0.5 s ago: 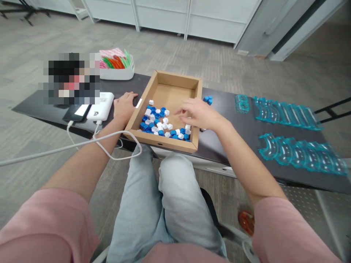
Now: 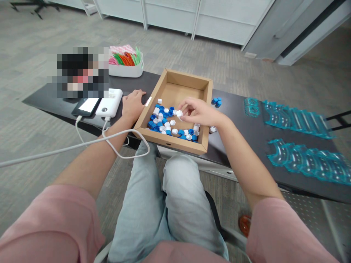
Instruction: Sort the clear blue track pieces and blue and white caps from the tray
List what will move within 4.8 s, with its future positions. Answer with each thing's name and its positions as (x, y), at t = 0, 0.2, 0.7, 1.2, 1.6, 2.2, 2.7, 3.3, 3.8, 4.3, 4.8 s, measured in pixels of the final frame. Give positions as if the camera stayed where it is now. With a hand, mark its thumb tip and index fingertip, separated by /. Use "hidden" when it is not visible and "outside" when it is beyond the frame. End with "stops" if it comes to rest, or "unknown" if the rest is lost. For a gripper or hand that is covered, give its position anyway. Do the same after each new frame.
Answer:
white cap: (179, 113) (198, 102) (226, 104) (225, 118) (223, 121) (220, 127) (220, 127) (220, 127) hidden hidden hidden
white cap: (173, 123) (173, 123) (173, 123) (173, 123) (173, 123) (173, 123) (172, 123) (224, 120) (212, 124) (216, 125) hidden
right hand: (179, 120)/(179, 113) (194, 110)/(196, 100) (220, 110)/(226, 102) (220, 121)/(227, 117) (220, 126)/(222, 119) (219, 119)/(218, 114) (175, 124)/(170, 124) (220, 121)/(226, 118) (205, 133)/(206, 126) (208, 128)/(210, 123) (188, 123)/(191, 118)

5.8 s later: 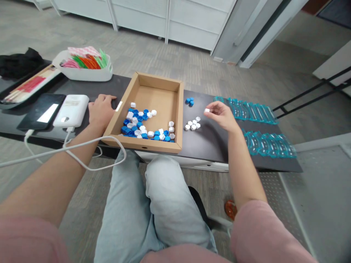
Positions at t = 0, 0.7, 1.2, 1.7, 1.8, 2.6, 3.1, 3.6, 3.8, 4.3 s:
white cap: (207, 111) (202, 121) (198, 126) hidden hidden hidden hidden hidden hidden hidden
white cap: (161, 131) (161, 131) (161, 131) (161, 131) (161, 131) (202, 116) (191, 118) (194, 118) (196, 114) (195, 118)
right hand: (203, 115)/(208, 109) (201, 123)/(203, 120) (196, 118)/(193, 118) (174, 120)/(173, 119) (165, 127)/(165, 126) (198, 121)/(198, 113) (198, 117)/(197, 115) (191, 119)/(193, 116) (192, 118)/(194, 113) (193, 120)/(195, 115)

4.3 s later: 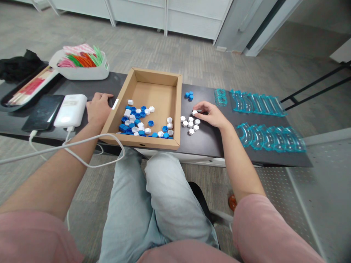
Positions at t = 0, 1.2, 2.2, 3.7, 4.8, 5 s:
white cap: (169, 120) (184, 95) hidden hidden hidden hidden
white cap: (170, 126) (170, 126) hidden (190, 115) hidden hidden
white cap: (171, 132) (171, 132) (171, 132) (171, 132) (166, 128) (161, 121)
left hand: (120, 101)/(112, 96) (117, 103)/(112, 96) (111, 102)/(110, 96) (117, 102)/(110, 96) stops
right hand: (192, 116)/(194, 109) (179, 100)/(179, 96) (158, 122)/(161, 118) (188, 113)/(187, 112) (164, 131)/(165, 130) (162, 123)/(160, 124)

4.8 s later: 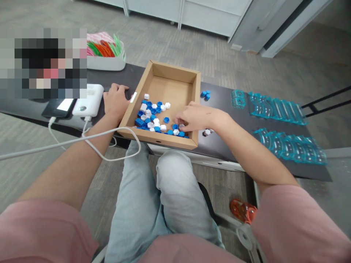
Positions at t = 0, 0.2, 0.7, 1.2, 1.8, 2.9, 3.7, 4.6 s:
white cap: (182, 126) (179, 118) (217, 112) (210, 113) hidden hidden hidden hidden
white cap: (176, 132) (176, 132) (176, 132) (176, 132) (176, 132) (217, 111) hidden hidden
white cap: hidden hidden hidden hidden hidden (178, 131) (175, 131) (180, 117)
right hand: (178, 129)/(179, 128) (179, 120)/(176, 121) (214, 113)/(218, 111) (208, 109)/(204, 111) (208, 110)/(204, 115) (214, 112)/(215, 111) (180, 130)/(175, 130) (181, 120)/(172, 122)

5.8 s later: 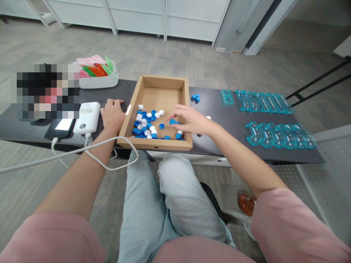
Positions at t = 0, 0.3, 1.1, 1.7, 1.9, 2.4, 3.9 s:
white cap: (180, 132) (180, 132) (180, 132) (188, 116) (209, 112) (213, 122) hidden
blue cap: (172, 122) (204, 94) hidden hidden hidden hidden hidden
blue cap: hidden (173, 123) (173, 123) (173, 123) (173, 123) (173, 123) (192, 96)
right hand: (171, 125)/(167, 122) (200, 100)/(199, 93) (183, 120)/(179, 118) (188, 120)/(190, 115) (207, 115)/(208, 114) (213, 115)/(215, 113) (191, 98)/(193, 96)

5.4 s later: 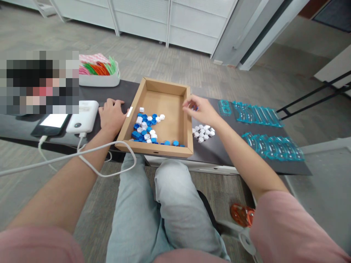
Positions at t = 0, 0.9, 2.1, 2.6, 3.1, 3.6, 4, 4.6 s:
white cap: (154, 137) (179, 123) (215, 130) (215, 130) (215, 130) hidden hidden hidden
white cap: hidden (174, 138) (174, 138) (210, 129) (212, 139) hidden hidden hidden
blue cap: hidden (168, 143) (168, 143) (168, 143) (168, 143) (168, 143) (166, 141) (208, 112)
right hand: (183, 111)/(184, 110) (180, 130)/(175, 124) (174, 134)/(173, 132) (200, 131)/(204, 128) (211, 140)/(215, 142) (184, 138)/(182, 137) (168, 142)/(164, 144) (206, 115)/(206, 112)

